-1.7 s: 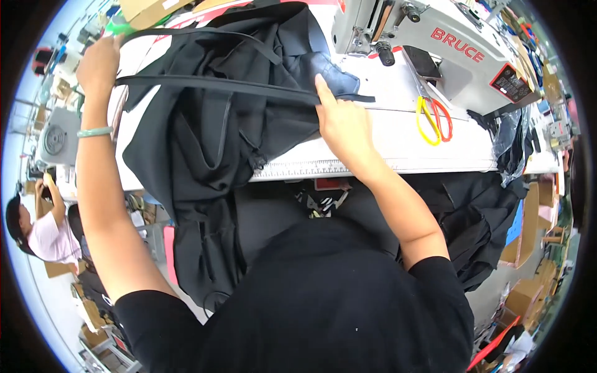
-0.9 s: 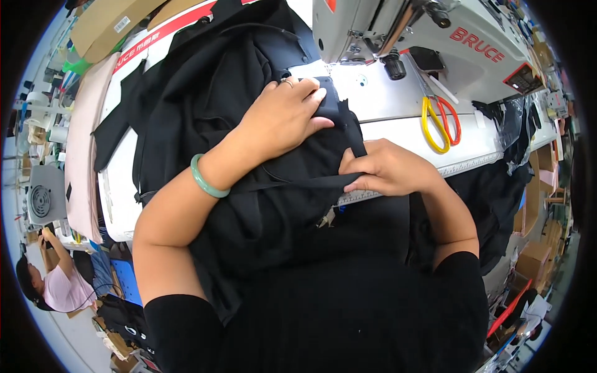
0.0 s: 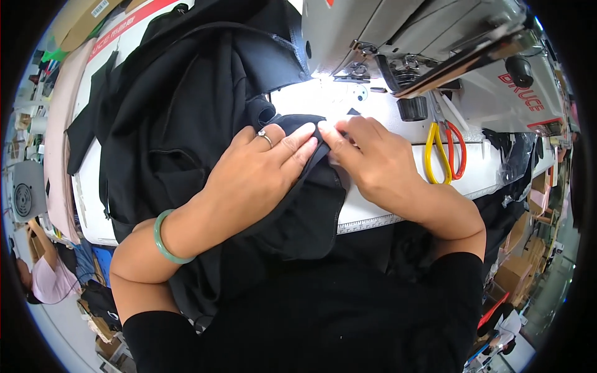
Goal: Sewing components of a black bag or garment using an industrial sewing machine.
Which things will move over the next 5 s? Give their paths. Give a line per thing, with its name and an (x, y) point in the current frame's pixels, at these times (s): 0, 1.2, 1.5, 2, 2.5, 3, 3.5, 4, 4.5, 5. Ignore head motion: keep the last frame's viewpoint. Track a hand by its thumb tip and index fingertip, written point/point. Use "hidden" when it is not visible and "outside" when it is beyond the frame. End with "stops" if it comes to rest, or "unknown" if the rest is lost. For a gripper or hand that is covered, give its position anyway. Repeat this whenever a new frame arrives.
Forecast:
black garment: (191, 140) (193, 151) (193, 137) (198, 136) (195, 138) (196, 135) (194, 129) (191, 129) (188, 123) (189, 124)
long black zipper: (278, 211) (274, 212) (277, 213) (278, 211) (274, 211) (273, 212) (272, 198) (269, 191) (272, 179) (274, 177)
left hand: (291, 168)/(303, 142) (285, 175)/(313, 137) (288, 170)/(312, 137) (292, 161)/(308, 136) (292, 160)/(305, 138) (292, 160)/(308, 136) (289, 158)/(310, 128) (297, 135)/(302, 117) (293, 134)/(310, 109) (296, 128)/(314, 106)
right hand: (343, 158)/(323, 129) (349, 156)/(329, 139) (349, 157)/(330, 138) (345, 161)/(331, 141) (348, 155)/(333, 138) (343, 154)/(329, 137) (346, 149)/(332, 133) (346, 138)/(331, 121) (344, 133)/(329, 118) (345, 131)/(330, 118)

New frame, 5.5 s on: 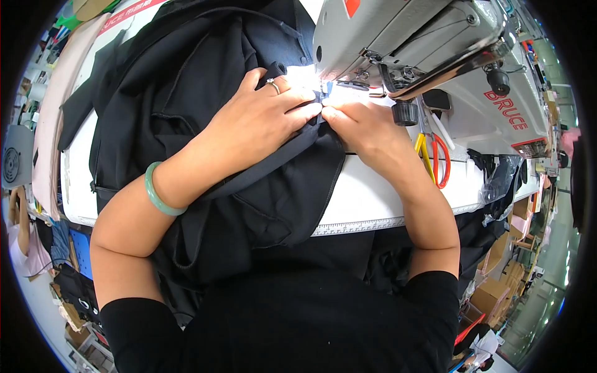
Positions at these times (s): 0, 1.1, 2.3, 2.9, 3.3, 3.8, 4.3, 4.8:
left hand: (292, 122)/(312, 106) (297, 115)/(314, 102) (288, 124)/(308, 112) (283, 117)/(309, 104) (292, 117)/(308, 104) (300, 126)/(313, 116) (301, 123)/(306, 118) (299, 124)/(321, 110)
right hand: (344, 133)/(329, 114) (342, 126)/(328, 109) (345, 128)/(337, 114) (339, 130)/(328, 114) (332, 124)/(326, 110) (347, 126)/(333, 114) (338, 113)/(340, 102) (337, 129)/(333, 115)

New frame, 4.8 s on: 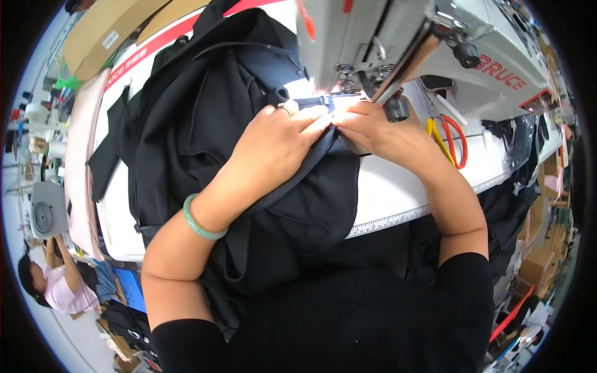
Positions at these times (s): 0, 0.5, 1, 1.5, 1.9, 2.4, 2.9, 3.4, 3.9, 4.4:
black garment: (210, 135) (208, 127) (208, 135) (210, 136) (212, 139) (211, 139) (208, 137) (204, 120) (211, 150) (218, 154)
long black zipper: (291, 184) (288, 176) (288, 178) (289, 184) (292, 182) (292, 183) (290, 175) (302, 163) (345, 193) (356, 193)
left hand: (309, 137)/(326, 118) (299, 133)/(314, 122) (303, 129)/(314, 123) (308, 129)/(315, 124) (308, 125)/(318, 118) (309, 124)/(321, 111) (308, 120)/(323, 109) (324, 175)/(321, 143) (318, 180)/(321, 153) (331, 195)/(319, 175)
right hand: (346, 132)/(340, 120) (342, 126)/(334, 118) (343, 122)/(336, 113) (344, 121)/(337, 110) (344, 119)/(336, 110) (341, 115)/(334, 105) (342, 110)/(340, 103) (337, 115)/(339, 114) (357, 105)/(353, 99) (360, 145)/(351, 139)

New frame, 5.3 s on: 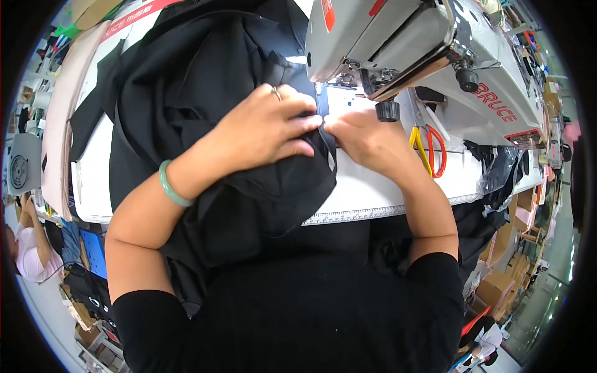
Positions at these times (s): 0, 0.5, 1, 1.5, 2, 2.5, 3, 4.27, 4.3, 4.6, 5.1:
black garment: (201, 112) (209, 113) (200, 118) (223, 141) (194, 206) (215, 210) (225, 197) (212, 140) (213, 140) (210, 141) (208, 141)
long black zipper: (331, 149) (327, 139) (323, 157) (295, 129) (309, 150) (309, 150) (181, 130) (321, 161) (321, 161) (322, 160) (328, 149)
left hand: (307, 152)/(312, 120) (296, 173)/(306, 147) (307, 165)/(317, 133) (299, 109)/(313, 103) (281, 158)/(298, 124) (249, 148)/(249, 133) (290, 129)/(277, 114) (302, 187)/(298, 178) (303, 191)/(298, 184) (306, 177)/(304, 168) (299, 157)/(312, 131)
right hand: (338, 138)/(332, 129) (345, 119)/(339, 112) (343, 150)/(338, 145) (339, 109)/(334, 106) (233, 211)/(218, 195) (291, 213)/(273, 209) (310, 164)/(294, 157) (343, 131)/(328, 122) (343, 131)/(329, 122) (337, 136)/(325, 129) (344, 137)/(334, 130)

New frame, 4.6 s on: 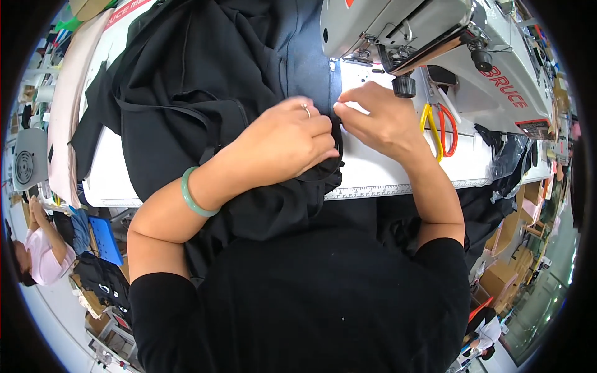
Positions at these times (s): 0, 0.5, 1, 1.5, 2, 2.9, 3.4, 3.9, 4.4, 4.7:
black garment: (224, 117) (221, 117) (223, 110) (248, 135) (217, 106) (211, 97) (219, 81) (206, 92) (210, 97) (211, 97)
long black zipper: (338, 135) (343, 124) (338, 138) (343, 95) (345, 110) (336, 99) (324, 126) (323, 190) (348, 176) (346, 178)
left hand: (320, 152)/(319, 144) (313, 133)/(327, 107) (316, 125)/(326, 107) (319, 81)/(308, 80) (316, 126)/(316, 117) (322, 99)/(323, 91) (306, 159)/(321, 144) (315, 115)/(323, 95) (322, 112)/(326, 96) (321, 111)/(325, 95)
right hand: (351, 113)/(340, 106) (358, 114)/(349, 107) (347, 122)/(343, 116) (342, 83)/(342, 81) (359, 102)/(352, 93) (348, 99)/(342, 90) (345, 116)/(335, 106) (344, 106)/(352, 98) (343, 95)/(350, 91) (357, 94)/(366, 84)

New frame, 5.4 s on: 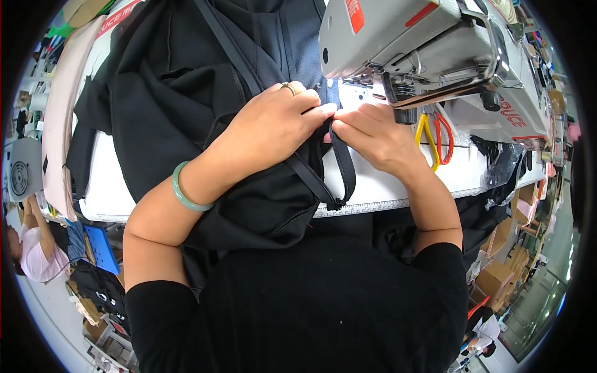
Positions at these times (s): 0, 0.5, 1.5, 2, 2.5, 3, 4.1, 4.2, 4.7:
black garment: (205, 112) (206, 110) (206, 83) (202, 135) (203, 144) (224, 113) (210, 112) (223, 115) (221, 135)
long black zipper: (336, 203) (335, 203) (322, 157) (262, 186) (278, 160) (256, 161) (256, 161) (256, 161) (247, 146)
left hand: (314, 126)/(328, 111) (315, 127)/(323, 114) (298, 200)/(302, 169) (285, 224)/(302, 230) (296, 237)/(310, 236) (166, 111)/(146, 82) (80, 101)/(71, 92) (111, 84)/(108, 78) (271, 72)/(290, 57)
right hand: (349, 139)/(341, 128) (344, 140)/(338, 128) (325, 125)/(314, 115) (308, 185)/(301, 179) (305, 174)/(304, 166) (311, 204)/(320, 204) (280, 203)/(291, 197) (278, 202)/(290, 197) (284, 203)/(294, 202)

